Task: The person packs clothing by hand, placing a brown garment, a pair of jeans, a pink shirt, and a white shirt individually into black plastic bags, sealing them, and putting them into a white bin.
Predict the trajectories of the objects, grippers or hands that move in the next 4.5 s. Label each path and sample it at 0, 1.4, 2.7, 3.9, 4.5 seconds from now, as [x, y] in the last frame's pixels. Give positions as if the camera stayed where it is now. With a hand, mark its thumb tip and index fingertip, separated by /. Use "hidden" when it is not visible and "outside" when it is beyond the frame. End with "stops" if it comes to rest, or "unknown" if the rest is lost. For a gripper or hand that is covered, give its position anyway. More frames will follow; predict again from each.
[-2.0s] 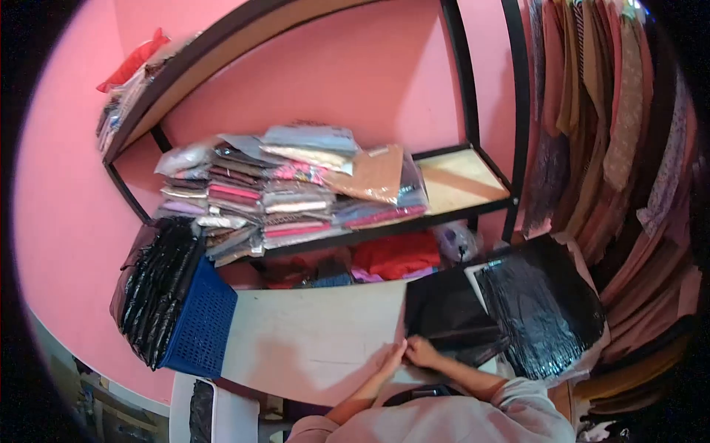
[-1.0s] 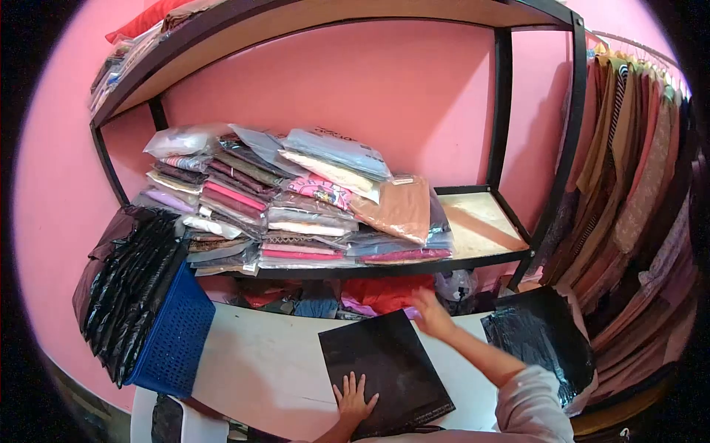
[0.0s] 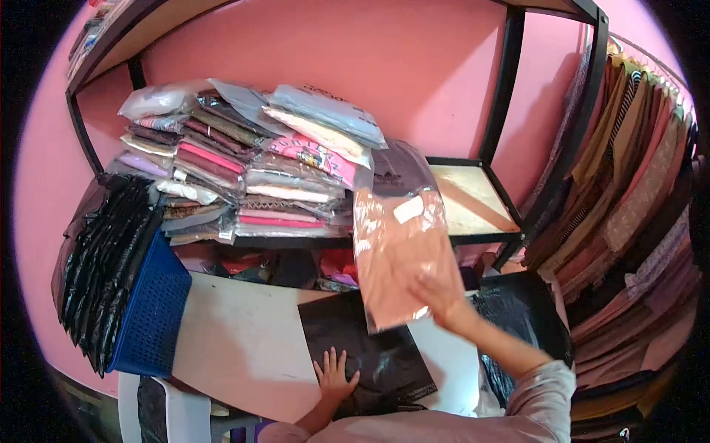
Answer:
black plastic mailer bag: [364, 354] [352, 361] [365, 372] [370, 371] [371, 370]
brown garment in clear wrap: [405, 257] [398, 343] [414, 418] [395, 423] [402, 423]
left hand: [358, 374]/[344, 353] [394, 388]/[397, 385] [363, 404]/[367, 394] [366, 420]/[376, 409] [355, 430]/[353, 426]
right hand: [434, 303]/[415, 286] [409, 354]/[410, 349] [444, 428]/[440, 425] [409, 403]/[420, 398] [437, 388]/[440, 388]

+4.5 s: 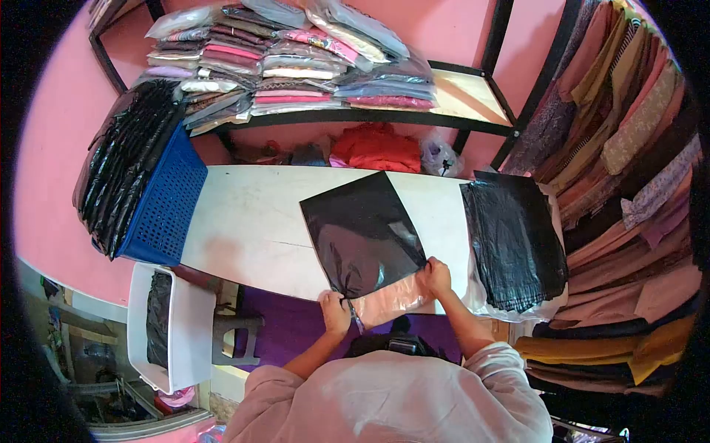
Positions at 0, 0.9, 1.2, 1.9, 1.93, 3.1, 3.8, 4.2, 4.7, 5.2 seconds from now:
black plastic mailer bag: [363, 235] [383, 228] [384, 180] [395, 244] [395, 244] [398, 241] [397, 245] [398, 248] [397, 242] [399, 240]
brown garment in clear wrap: [388, 300] [375, 222] [378, 171] hidden hidden hidden hidden hidden hidden hidden
left hand: [343, 302]/[340, 296] [313, 217]/[322, 222] [310, 169]/[315, 174] [354, 269]/[346, 265] [359, 266]/[351, 258] [390, 211]/[380, 191] [369, 285]/[376, 263] [341, 308]/[361, 298] [349, 271]/[343, 281] [353, 271]/[346, 278]
right hand: [426, 264]/[428, 266] [450, 204]/[447, 214] [453, 151]/[449, 163] [444, 273]/[453, 255] [435, 269]/[446, 250] [399, 211]/[410, 192] [425, 281]/[430, 257] [448, 319]/[436, 295] [442, 270]/[446, 278] [408, 289]/[410, 269]

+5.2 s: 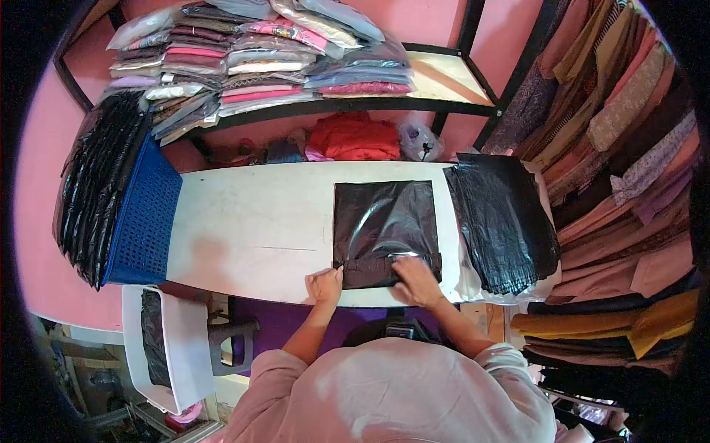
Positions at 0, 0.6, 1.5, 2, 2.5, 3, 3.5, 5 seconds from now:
black plastic mailer bag: [386, 234] [385, 231] [385, 255] [382, 262] [384, 263] [377, 278] [301, 313] [68, 175]
left hand: [341, 269]/[335, 277] [346, 285]/[356, 270] [325, 213]/[325, 221] [342, 233]/[326, 229] [345, 236]/[342, 235] [327, 271]/[324, 269] [240, 325]/[244, 321] [35, 204]/[40, 199]
right hand: [400, 284]/[400, 263] [422, 283]/[421, 263] [429, 196]/[433, 198] [422, 230]/[436, 215] [433, 257]/[439, 254] [406, 309]/[402, 306] [333, 336]/[338, 318] [60, 160]/[76, 132]

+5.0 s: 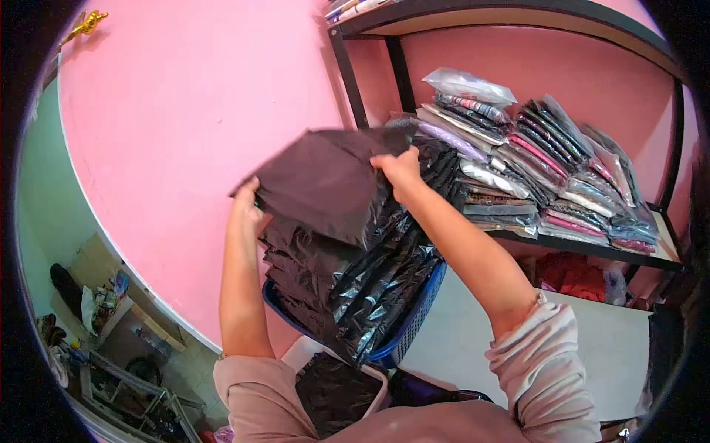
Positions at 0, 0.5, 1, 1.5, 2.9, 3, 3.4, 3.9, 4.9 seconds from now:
black plastic mailer bag: [322, 183] [337, 196] [352, 201] [346, 190] [346, 190] [346, 190] hidden hidden hidden
pale Adidas clothing package: [616, 161] [616, 161] [616, 161] [616, 161] [616, 161] [616, 161] [619, 164] [615, 161] [663, 233]
left hand: [256, 173]/[265, 174] [260, 197]/[269, 200] [321, 206]/[322, 193] [321, 305]/[322, 288] [583, 369]/[583, 351] [589, 364]/[590, 345] [592, 360]/[589, 342] stops
right hand: [373, 160]/[408, 148] [380, 178]/[426, 147] [371, 202]/[379, 175] [495, 370]/[507, 345] [608, 386]/[617, 366] [609, 375]/[612, 360] [648, 204]/[651, 192] [644, 180]/[640, 172] [640, 198]/[641, 179]

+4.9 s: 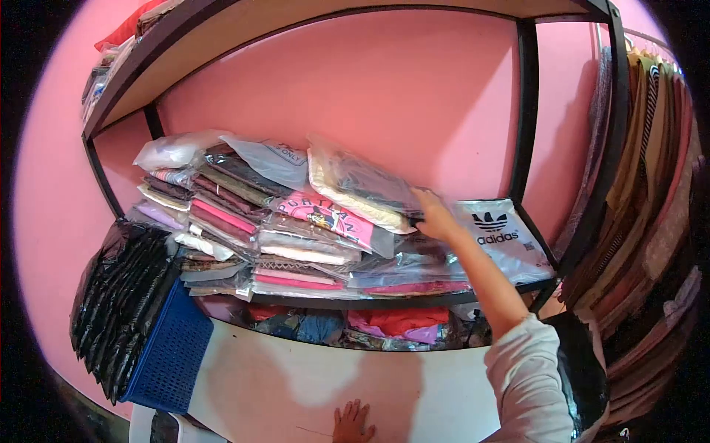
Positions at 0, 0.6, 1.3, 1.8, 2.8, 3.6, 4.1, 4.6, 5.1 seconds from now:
dark jeans in clear wrap: [375, 184] [435, 246] [451, 414] [456, 414] [448, 402] [448, 400] [451, 399] [455, 393] [462, 411]
left hand: [374, 428]/[366, 406] [374, 427]/[366, 406] [402, 415]/[398, 413] [402, 365]/[393, 367] [385, 422]/[387, 427] outside/[441, 430] outside/[444, 428] [407, 431]/[424, 419] [427, 376]/[423, 375]
right hand: [417, 220]/[415, 190] [471, 267]/[464, 254] outside [487, 355]/[483, 360] [492, 430]/[500, 429] [460, 432]/[462, 416] [476, 427]/[486, 416] [481, 439]/[480, 422] [513, 365]/[508, 371]

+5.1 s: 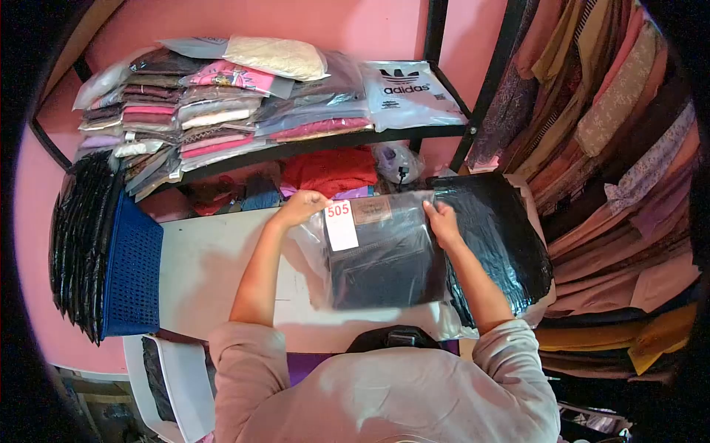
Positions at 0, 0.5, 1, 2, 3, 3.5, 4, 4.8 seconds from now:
dark jeans in clear wrap: [379, 253] [382, 274] [384, 275] [384, 275] [384, 275] [384, 275] [382, 280] [384, 284]
black plastic mailer bag: [494, 244] [494, 244] [488, 244] [492, 248] [293, 273] [270, 271] [258, 273] [258, 273]
left hand: [329, 206]/[329, 209] [339, 237]/[327, 221] [351, 289]/[337, 265] [354, 293]/[336, 269] [247, 283]/[238, 285] [242, 287]/[222, 275] [262, 309]/[247, 289] [347, 314]/[324, 292]
right hand: [424, 201]/[422, 210] [405, 239]/[418, 219] [460, 269]/[471, 259] [465, 246]/[468, 246] [369, 291]/[377, 273] [308, 309]/[315, 291] [375, 302]/[392, 280] [416, 288]/[433, 277]

